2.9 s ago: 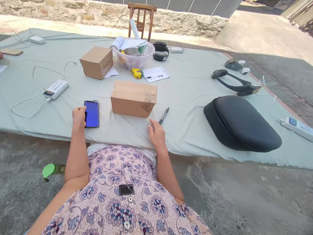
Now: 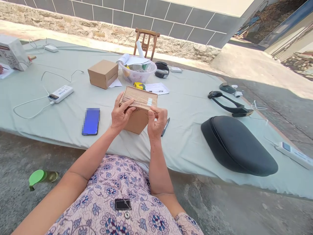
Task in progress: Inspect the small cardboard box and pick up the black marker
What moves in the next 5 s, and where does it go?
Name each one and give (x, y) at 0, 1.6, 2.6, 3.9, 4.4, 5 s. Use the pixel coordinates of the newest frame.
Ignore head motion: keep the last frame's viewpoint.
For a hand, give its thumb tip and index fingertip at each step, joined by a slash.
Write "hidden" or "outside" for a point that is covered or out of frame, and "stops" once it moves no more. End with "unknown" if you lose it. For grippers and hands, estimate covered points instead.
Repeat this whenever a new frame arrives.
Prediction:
small cardboard box with black print: (138, 109) (137, 112) (133, 110) (132, 112) (133, 113) (134, 115)
left hand: (134, 107)/(133, 100) (111, 107)/(116, 106) (134, 118)/(117, 102) (137, 125)/(129, 110) (124, 117)/(121, 107) (117, 113)/(118, 105)
right hand: (151, 111)/(149, 108) (153, 128)/(154, 119) (132, 126)/(139, 117) (146, 122)/(145, 119) (151, 122)/(150, 116) (137, 129)/(152, 112)

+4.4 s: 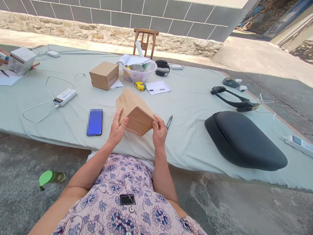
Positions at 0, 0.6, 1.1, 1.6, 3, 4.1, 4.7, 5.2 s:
small cardboard box with black print: (135, 112) (137, 114) (136, 114) (134, 115) (133, 122) (134, 117) (137, 126) (137, 121)
left hand: (127, 117)/(123, 107) (120, 113)/(120, 106) (119, 113)/(121, 107) (130, 121)/(120, 113) (121, 117)/(118, 109) (135, 137)/(127, 113) (122, 127)/(120, 113) (113, 114)/(116, 109)
right hand: (153, 121)/(152, 115) (140, 128)/(155, 111) (138, 132)/(153, 112) (144, 127)/(150, 118) (144, 129)/(144, 127) (141, 127)/(142, 125) (167, 122)/(164, 120) (162, 124)/(161, 116)

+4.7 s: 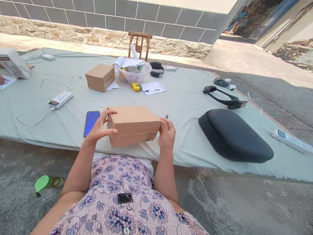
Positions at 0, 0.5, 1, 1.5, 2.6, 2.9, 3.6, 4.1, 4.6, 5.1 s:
small cardboard box with black print: (134, 125) (134, 120) (135, 119) (137, 121) (129, 120) (130, 118) (137, 116) (133, 116) (136, 116) (132, 114)
left hand: (119, 127)/(116, 114) (110, 115)/(113, 110) unknown
right hand: (163, 121)/(160, 119) (158, 123)/(157, 115) (151, 124)/(157, 115) (147, 123)/(158, 116) (143, 129)/(151, 115) (142, 128)/(152, 114) (147, 124)/(162, 113) (137, 131)/(155, 112) (153, 127)/(153, 117) (150, 130)/(143, 120)

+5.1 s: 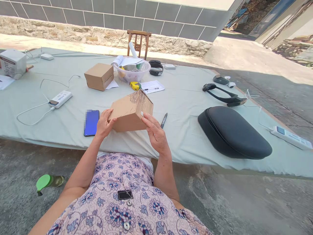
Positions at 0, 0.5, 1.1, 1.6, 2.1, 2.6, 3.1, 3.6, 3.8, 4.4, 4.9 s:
small cardboard box with black print: (132, 112) (131, 114) (134, 113) (133, 115) (135, 117) (134, 117) (134, 117) (136, 114) (138, 113) stops
left hand: (116, 117)/(114, 110) (118, 125)/(113, 117) (126, 128)/(122, 128) (122, 120)/(109, 102) (126, 121)/(117, 102) (123, 116)/(122, 107) (121, 116)/(122, 108) (128, 116)/(124, 106) (130, 116)/(126, 106) stops
right hand: (149, 128)/(142, 118) (152, 127)/(143, 120) (139, 126)/(146, 116) (140, 128)/(150, 119) (146, 123)/(149, 117) (144, 120)/(147, 116) (143, 120)/(147, 115) (148, 116)/(149, 108) (159, 110)/(159, 103) (159, 123)/(156, 118) (162, 124)/(161, 117)

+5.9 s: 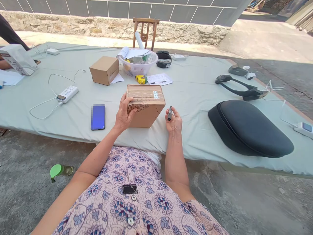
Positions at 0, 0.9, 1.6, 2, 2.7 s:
black marker: (170, 114) (181, 127) (157, 130) (158, 135) (166, 119)
left hand: (135, 109)/(132, 98) (136, 110)/(132, 95) (138, 116)/(132, 97) (137, 115)/(130, 96) (136, 114)/(125, 96)
right hand: (167, 112)/(171, 108) (180, 122)/(178, 117) (152, 122)/(151, 120) (156, 127)/(157, 123) (169, 120)/(162, 114)

